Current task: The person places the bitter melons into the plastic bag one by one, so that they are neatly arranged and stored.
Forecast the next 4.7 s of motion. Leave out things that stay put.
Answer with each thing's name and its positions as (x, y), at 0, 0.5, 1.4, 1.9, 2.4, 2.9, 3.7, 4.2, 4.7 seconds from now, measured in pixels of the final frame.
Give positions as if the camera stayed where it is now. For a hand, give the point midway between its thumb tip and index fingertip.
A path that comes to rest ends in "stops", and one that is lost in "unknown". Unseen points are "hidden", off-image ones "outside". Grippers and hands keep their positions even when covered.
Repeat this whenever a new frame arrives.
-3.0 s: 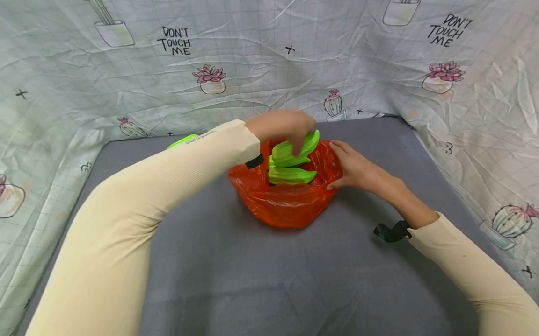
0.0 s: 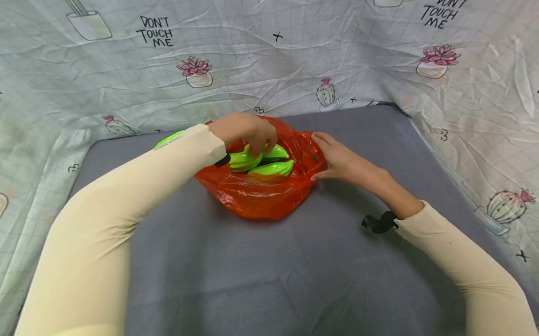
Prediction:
green bitter melon: hidden hidden hidden hidden hidden (185, 144) (177, 151) (168, 156) (168, 146)
green bitter melon: (174, 153) (174, 153) (174, 153) (174, 153) (172, 162) (164, 166) (165, 181) stops
green bitter melon: (169, 141) (169, 141) (169, 141) (169, 141) (164, 154) (140, 161) stops
left hand: (259, 155) (206, 122) (175, 136) (211, 134) (207, 138) (183, 145) (174, 143) (167, 161) (167, 150)

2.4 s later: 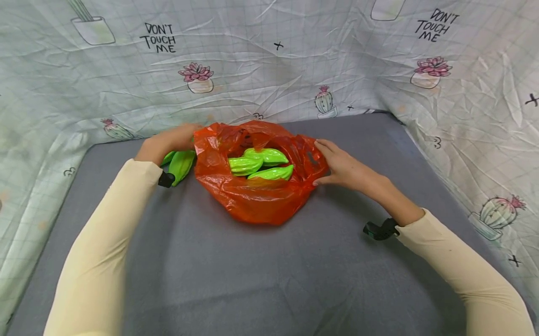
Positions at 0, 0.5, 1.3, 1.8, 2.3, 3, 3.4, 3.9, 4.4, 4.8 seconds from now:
green bitter melon: hidden (184, 148) (177, 155) (168, 160) (168, 150) (158, 146) (153, 132) (198, 139) (226, 139) (244, 136)
green bitter melon: (181, 165) (175, 169) (175, 184) stops
green bitter melon: (168, 158) (144, 165) stops
left hand: (207, 143) (183, 149) (174, 147) (167, 165) (167, 155) (158, 148) (158, 135) (202, 142) (229, 140) (247, 139)

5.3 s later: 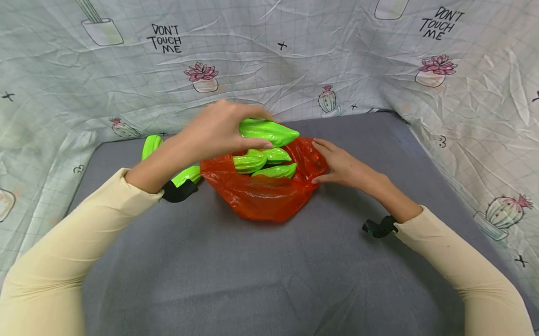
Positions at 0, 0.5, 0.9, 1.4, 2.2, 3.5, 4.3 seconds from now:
green bitter melon: (268, 133) (272, 137) (277, 144) (283, 142) (270, 142) (275, 139) (270, 141)
left hand: (271, 136) (275, 139) (279, 146) (285, 144) (274, 141) (273, 135) (268, 139)

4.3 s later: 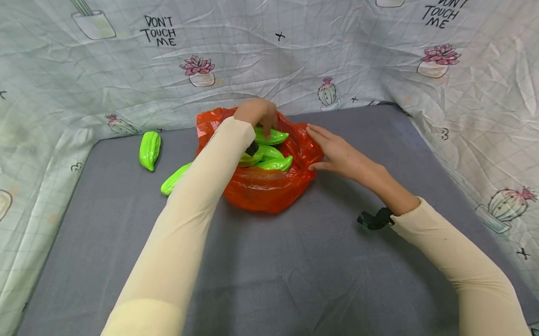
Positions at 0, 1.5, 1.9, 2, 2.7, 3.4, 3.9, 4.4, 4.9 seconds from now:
left hand: (266, 134) (246, 137) (196, 154) (186, 157) (166, 172) (170, 176) (180, 175) (184, 172) (186, 172)

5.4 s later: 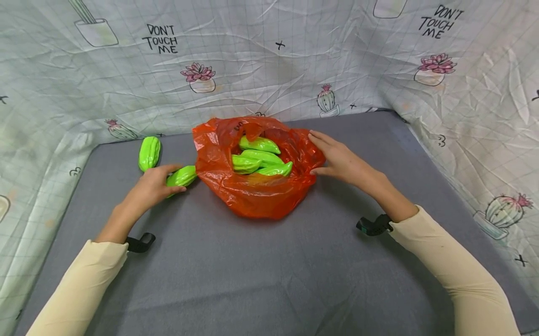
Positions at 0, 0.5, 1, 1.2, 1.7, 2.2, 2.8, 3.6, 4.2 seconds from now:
green bitter melon: (181, 179) (181, 182) (178, 181) (179, 181) (175, 180) (173, 171) (169, 165) (175, 154) (189, 154)
left hand: (182, 179) (184, 181) (183, 180) (184, 182) (181, 179) (179, 171) (175, 165) (181, 157) (193, 159)

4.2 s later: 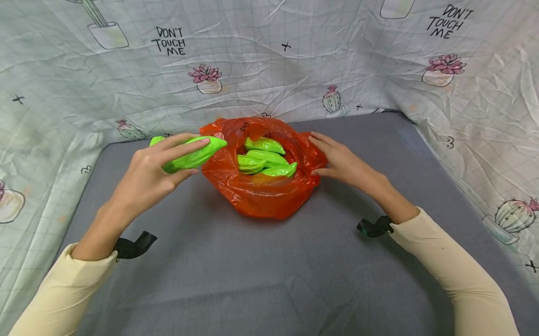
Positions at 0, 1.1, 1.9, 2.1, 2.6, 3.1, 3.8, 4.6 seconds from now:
green bitter melon: (195, 154) (217, 152) (252, 145) (263, 139) (255, 152) (272, 161) (267, 170) hidden
left hand: (199, 158) (221, 158) (255, 151) (268, 146) (269, 150) (280, 161) (273, 171) (268, 150)

